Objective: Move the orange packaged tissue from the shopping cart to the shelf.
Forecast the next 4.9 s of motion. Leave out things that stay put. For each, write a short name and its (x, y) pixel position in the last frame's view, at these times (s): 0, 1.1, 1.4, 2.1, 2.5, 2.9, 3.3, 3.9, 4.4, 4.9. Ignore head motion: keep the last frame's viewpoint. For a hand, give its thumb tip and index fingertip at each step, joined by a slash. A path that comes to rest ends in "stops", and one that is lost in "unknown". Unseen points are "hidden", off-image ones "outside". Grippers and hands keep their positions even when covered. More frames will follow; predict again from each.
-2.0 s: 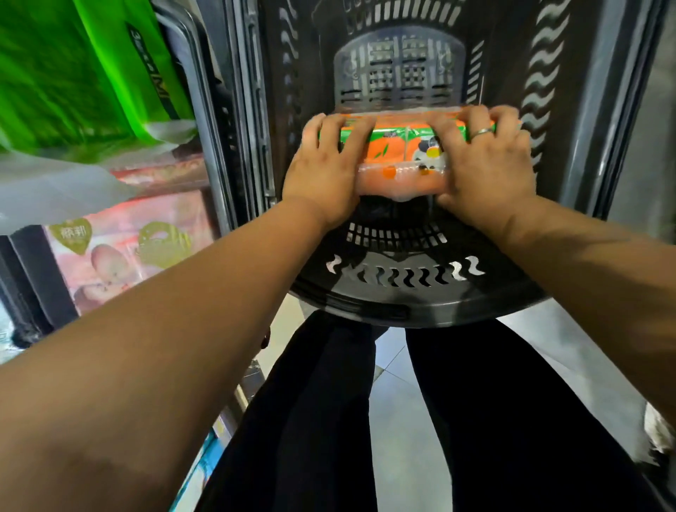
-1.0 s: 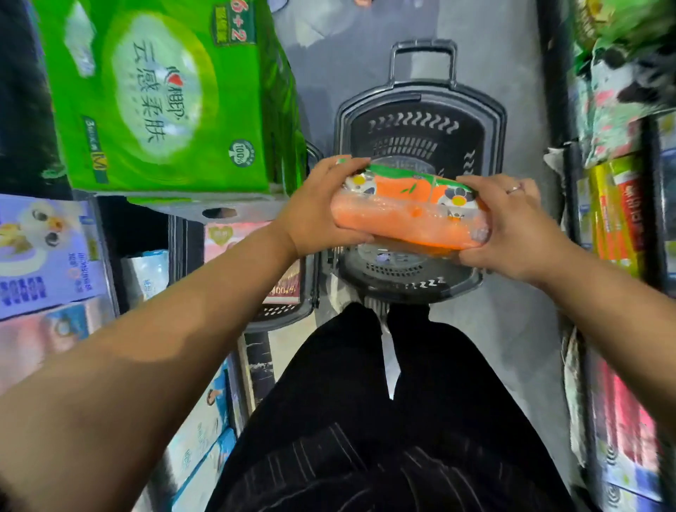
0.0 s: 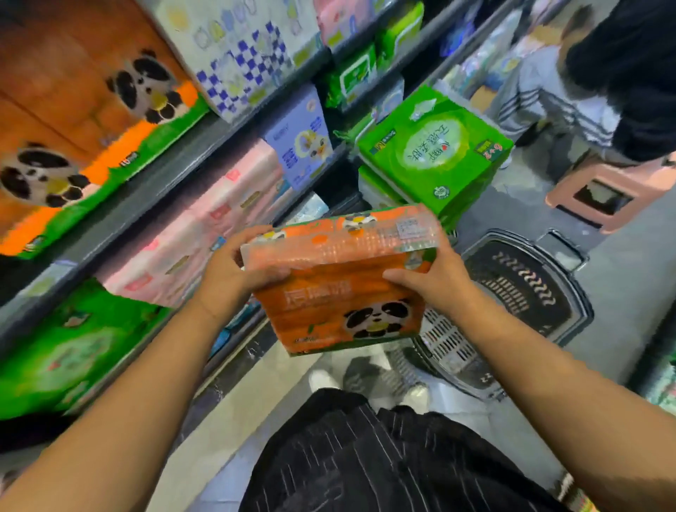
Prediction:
orange panda tissue pack: (343, 283) (40, 183) (16, 137) (54, 131) (64, 135) (80, 137) (84, 131) (93, 130) (105, 142) (105, 142)
left hand: (281, 276)/(270, 231) outside outside outside outside outside outside (23, 157)/outside (81, 204)/(26, 190) (188, 228)/(165, 183)
right hand: (379, 271)/(408, 212) (31, 175)/(18, 70) (34, 132)/(2, 28) (78, 123)/(56, 39) (68, 105)/(56, 35) (83, 104)/(90, 58) (89, 94)/(101, 63) (115, 118)/(121, 80) (143, 170)/(157, 126) (232, 220)/(242, 169)

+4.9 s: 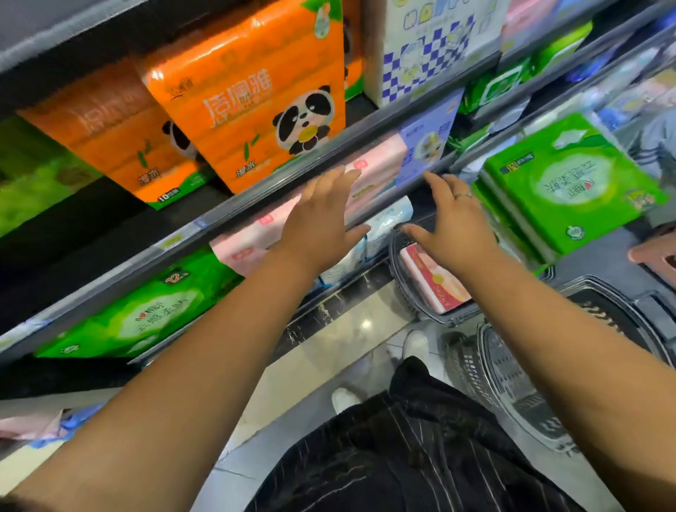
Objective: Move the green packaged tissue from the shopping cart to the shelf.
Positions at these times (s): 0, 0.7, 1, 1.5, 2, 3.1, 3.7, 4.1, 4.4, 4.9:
green tissue pack: (576, 179) (576, 179) (576, 179) (578, 177) (570, 188) (541, 223) (433, 265) (205, 393) outside outside
left hand: (367, 225)/(354, 172) (545, 187)/(549, 138) (559, 179)/(562, 137) (537, 169)/(537, 142) (537, 162)/(528, 136) (497, 216)/(459, 185) (370, 314)/(292, 290) outside unknown
right hand: (406, 226)/(429, 173) (580, 217)/(619, 182) (603, 218)/(643, 194) (586, 212)/(632, 223) (582, 207)/(616, 220) (583, 240)/(621, 223) (497, 276)/(523, 209) (316, 389)/(355, 258) outside unknown

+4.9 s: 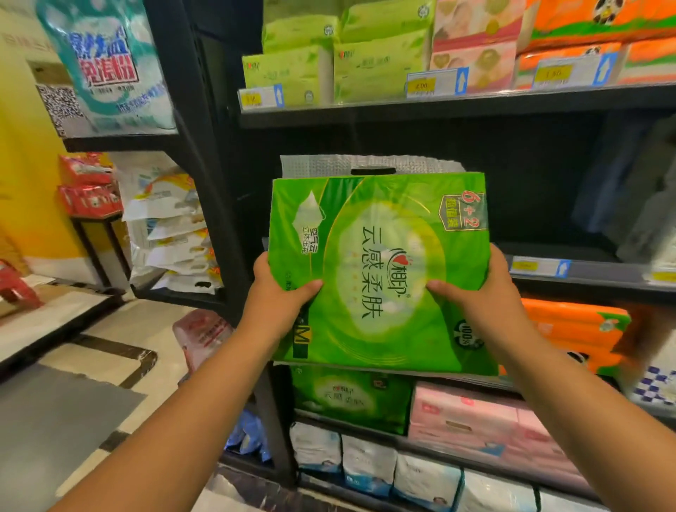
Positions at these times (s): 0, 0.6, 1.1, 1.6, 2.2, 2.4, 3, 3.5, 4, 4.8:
green tissue pack: (380, 270) (368, 212) (349, 180) (348, 183) (343, 184) (347, 185) (341, 181) (334, 175) (338, 173) (340, 170)
left hand: (319, 274)/(279, 245) (320, 215)/(311, 203) (308, 184)/(292, 162) (309, 194)/(286, 167) (307, 216)/(277, 180) (307, 218)/(287, 196) (310, 222)/(310, 190) (307, 216)/(321, 186) (313, 214)/(324, 192) (312, 207)/(323, 194)
right hand: (429, 276)/(469, 235) (400, 204)/(420, 187) (384, 188)/(401, 178) (380, 203)/(401, 182) (378, 226)/(404, 198) (380, 235)/(403, 211) (371, 227)/(399, 216) (366, 216)/(382, 173) (355, 204)/(358, 199) (368, 214)/(361, 209)

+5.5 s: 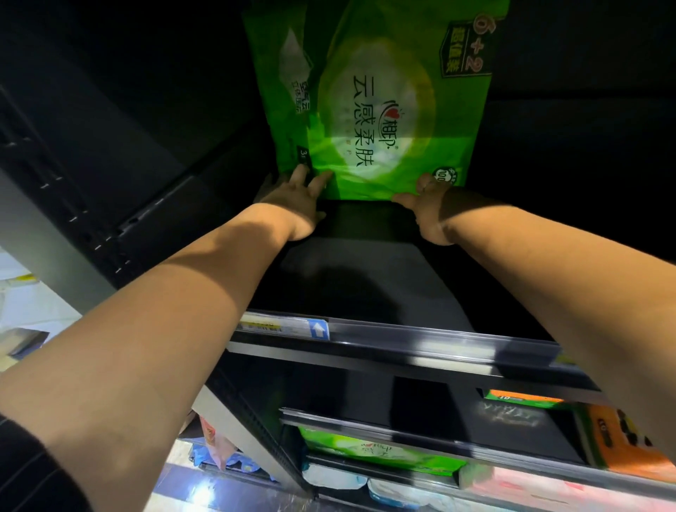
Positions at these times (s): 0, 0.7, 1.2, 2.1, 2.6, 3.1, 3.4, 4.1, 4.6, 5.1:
green tissue pack: (375, 106) (374, 139) stops
left hand: (323, 210)/(324, 166) (424, 303)/(430, 200) outside unknown
right hand: (431, 224)/(393, 192) (481, 302)/(520, 246) outside unknown

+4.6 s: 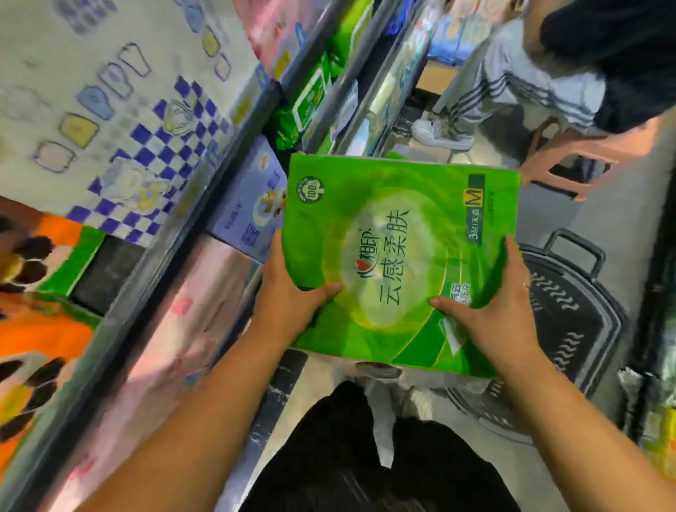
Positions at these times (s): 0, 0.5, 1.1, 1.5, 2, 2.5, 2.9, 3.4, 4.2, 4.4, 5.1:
green tissue pack: (393, 262) (343, 463) hidden hidden hidden hidden hidden hidden hidden hidden hidden
left hand: (347, 284)/(283, 227) outside unknown
right hand: (435, 299)/(506, 232) (424, 467)/(481, 330) unknown

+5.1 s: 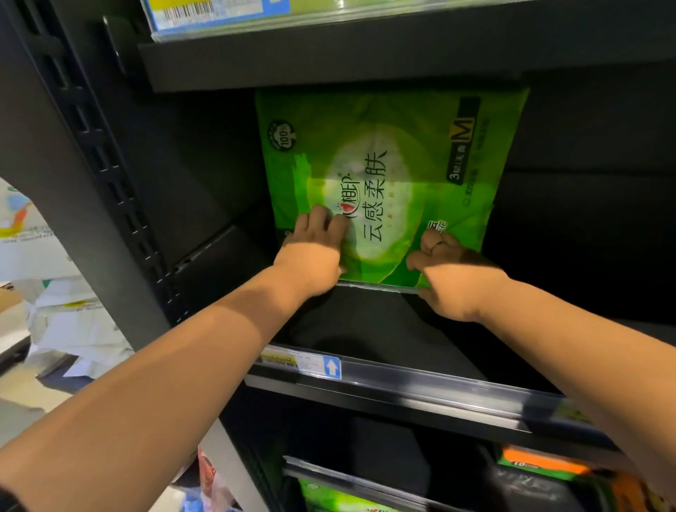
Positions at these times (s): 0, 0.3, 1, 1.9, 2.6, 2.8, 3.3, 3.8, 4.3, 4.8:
green tissue pack: (380, 190) (378, 192) (370, 212) hidden hidden hidden hidden hidden hidden hidden
left hand: (342, 267)/(340, 224) (348, 285)/(348, 232) (527, 444)/(537, 347) unknown
right hand: (421, 288)/(414, 263) (407, 297)/(407, 260) (577, 448)/(629, 390) unknown

